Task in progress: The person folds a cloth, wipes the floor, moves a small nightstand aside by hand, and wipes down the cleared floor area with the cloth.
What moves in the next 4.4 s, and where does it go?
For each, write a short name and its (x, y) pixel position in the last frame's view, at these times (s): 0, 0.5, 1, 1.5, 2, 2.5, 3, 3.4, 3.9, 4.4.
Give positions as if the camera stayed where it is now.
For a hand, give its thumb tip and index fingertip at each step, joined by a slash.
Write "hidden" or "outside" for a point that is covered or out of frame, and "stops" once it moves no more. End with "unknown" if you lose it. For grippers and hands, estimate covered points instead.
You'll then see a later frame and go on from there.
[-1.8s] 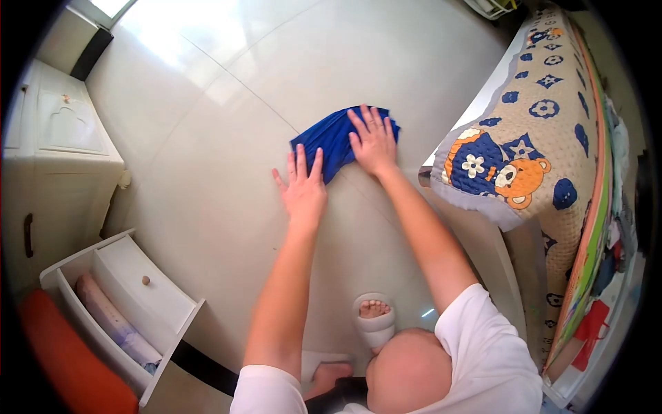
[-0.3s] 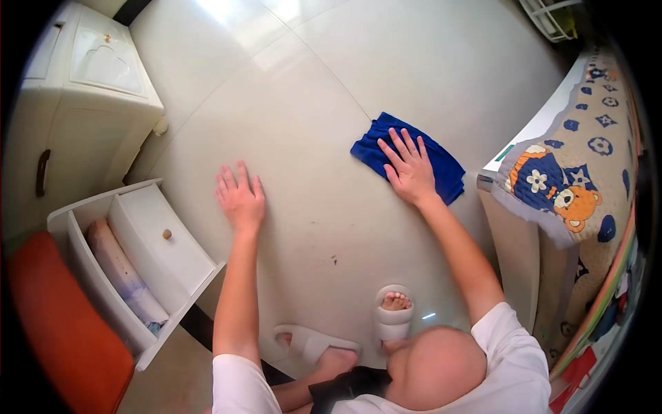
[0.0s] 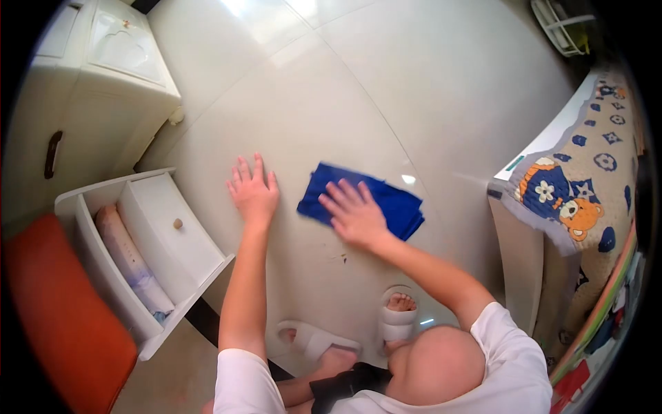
blue cloth: (361, 202) (352, 210) (347, 218) stops
small white nightstand with shelves: (141, 254) (141, 254) (139, 247) (125, 262) (134, 260) (173, 214) (246, 111) (278, 54) (272, 47) (274, 44)
left hand: (270, 174)/(256, 154) (300, 265)/(301, 227) (172, 322)/(183, 305) (147, 346)/(154, 311) (160, 332)/(163, 309) (150, 297)/(159, 269) (120, 197)/(166, 165) (126, 102)/(177, 83) (117, 126)/(149, 97) (208, 132)/(169, 113)
right hand: (335, 218)/(323, 195) (321, 235)/(309, 210) (175, 236)/(167, 197) (85, 233)/(75, 180) (98, 221)/(90, 164) (153, 145)/(180, 71) (287, 13)/outside outside outside (393, 16)/(382, 13)

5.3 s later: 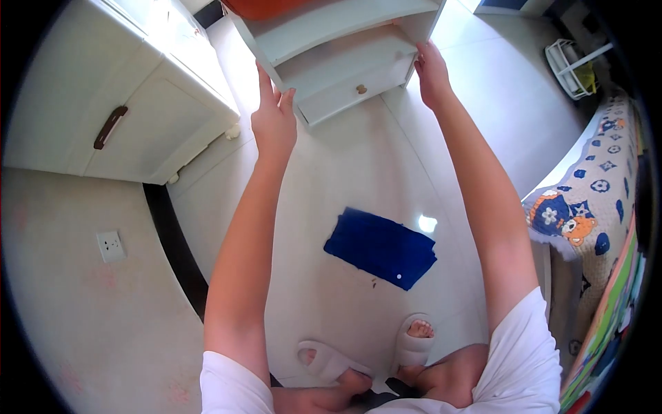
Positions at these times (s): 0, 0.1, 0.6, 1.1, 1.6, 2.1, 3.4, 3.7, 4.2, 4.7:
blue cloth: (381, 246) (381, 246) (381, 246) (381, 246) (381, 246) (379, 247) (330, 160) (308, 128) (280, 195) (244, 197)
small white nightstand with shelves: (339, 57) (337, 52) (336, 48) (338, 39) (341, 29) stops
left hand: (290, 92)/(256, 65) (291, 86)/(258, 58) (290, 78)/(260, 53) (292, 62)/(267, 39) (285, 206)/(268, 176) (256, 272)/(233, 259) stops
right hand: (418, 39)/(416, 33) (415, 36)/(414, 30) (418, 131)/(429, 111) (419, 133)/(430, 115) (421, 131)/(430, 115) (363, 264)/(350, 243) (299, 160)/(294, 136) (277, 124)/(277, 104) (258, 210)/(239, 201) (220, 211)/(207, 197)

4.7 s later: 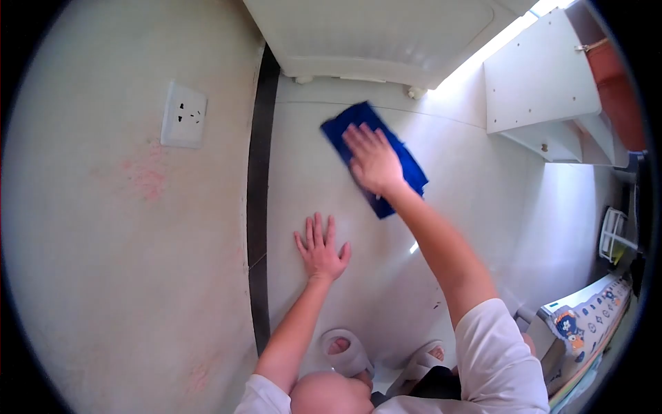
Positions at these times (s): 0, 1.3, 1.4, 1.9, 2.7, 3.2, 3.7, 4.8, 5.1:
blue cloth: (373, 158) (326, 122) (322, 123) (334, 152) (376, 136) (321, 119) (334, 164) (429, 220) (488, 220)
right hand: (355, 160)/(348, 134) (300, 123)/(293, 96) (291, 129)/(282, 104) (320, 173)/(295, 156) (353, 136)/(346, 111) (292, 133)/(279, 107) (323, 191)/(296, 186) (421, 242)/(402, 225) (477, 227)/(477, 203)

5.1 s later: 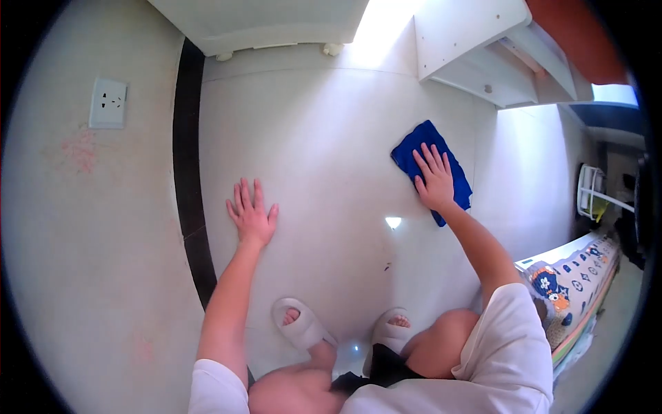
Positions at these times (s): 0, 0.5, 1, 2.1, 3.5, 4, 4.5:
blue cloth: (432, 171) (435, 172) (437, 175) (398, 240) (418, 176) (347, 237) (313, 176)
left hand: (276, 208)/(255, 181) (313, 249)/(276, 217) (324, 261)/(288, 249) (320, 259)/(292, 250) (275, 291)/(252, 283) stops
right hand: (418, 178)/(414, 152) (422, 175)/(418, 149) (424, 175)/(420, 152) (379, 251)/(376, 230) (402, 164)/(407, 140) (340, 252)/(318, 242) (294, 187)/(280, 164)

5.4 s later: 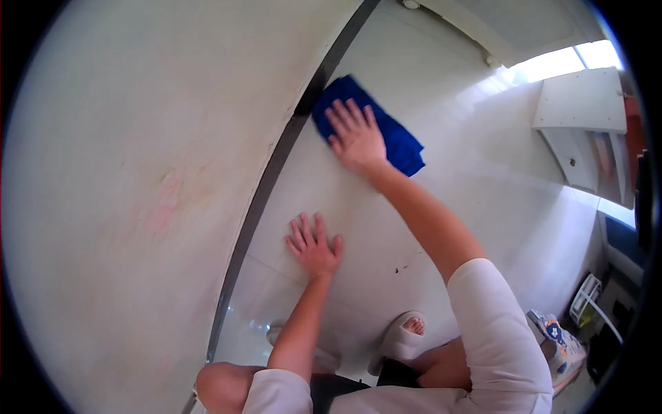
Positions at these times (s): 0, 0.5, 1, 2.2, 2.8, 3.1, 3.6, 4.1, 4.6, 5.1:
blue cloth: (367, 127) (333, 191) (484, 201) (452, 248) (447, 265) (400, 256) (466, 326) (478, 299) (433, 216) (388, 219)
left hand: (337, 237)/(317, 214) (335, 239)/(318, 228) (320, 249)/(296, 237) (291, 274)/(269, 265) (291, 273)/(270, 265) (288, 274)/(269, 265) (290, 275)/(270, 265) (289, 273)/(268, 264) (287, 275)/(269, 265) (293, 276)/(269, 266)
right hand: (332, 138)/(330, 109) (317, 221)/(293, 213) (474, 198)/(474, 176) (445, 247)/(455, 225) (429, 261)/(448, 241) (381, 267)/(388, 242) (472, 319)/(485, 319) (488, 285)/(501, 287) (411, 219)/(418, 193) (379, 234)/(365, 211)

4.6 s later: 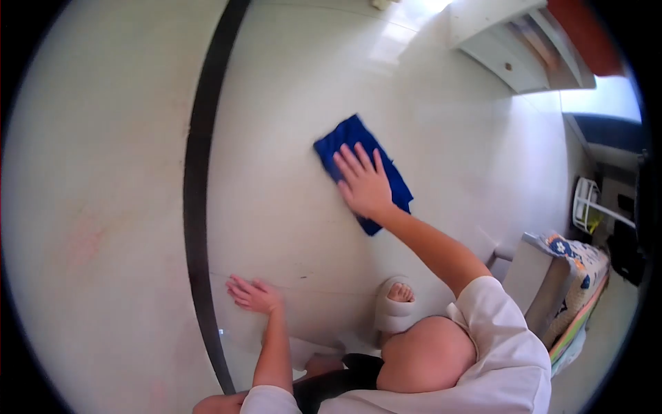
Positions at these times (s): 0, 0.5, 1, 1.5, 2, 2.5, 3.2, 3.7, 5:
blue cloth: (363, 172) (317, 191) (275, 117) (248, 180) (251, 149) (245, 190) (245, 164) (240, 190) (254, 161)
right hand: (341, 182)/(337, 155) (315, 209)/(290, 191) (250, 125)/(243, 101) (228, 212)/(213, 197) (241, 164)/(220, 151) (230, 224)/(215, 210) (225, 173)/(217, 156) (227, 219)/(214, 207) (253, 173)/(232, 153)

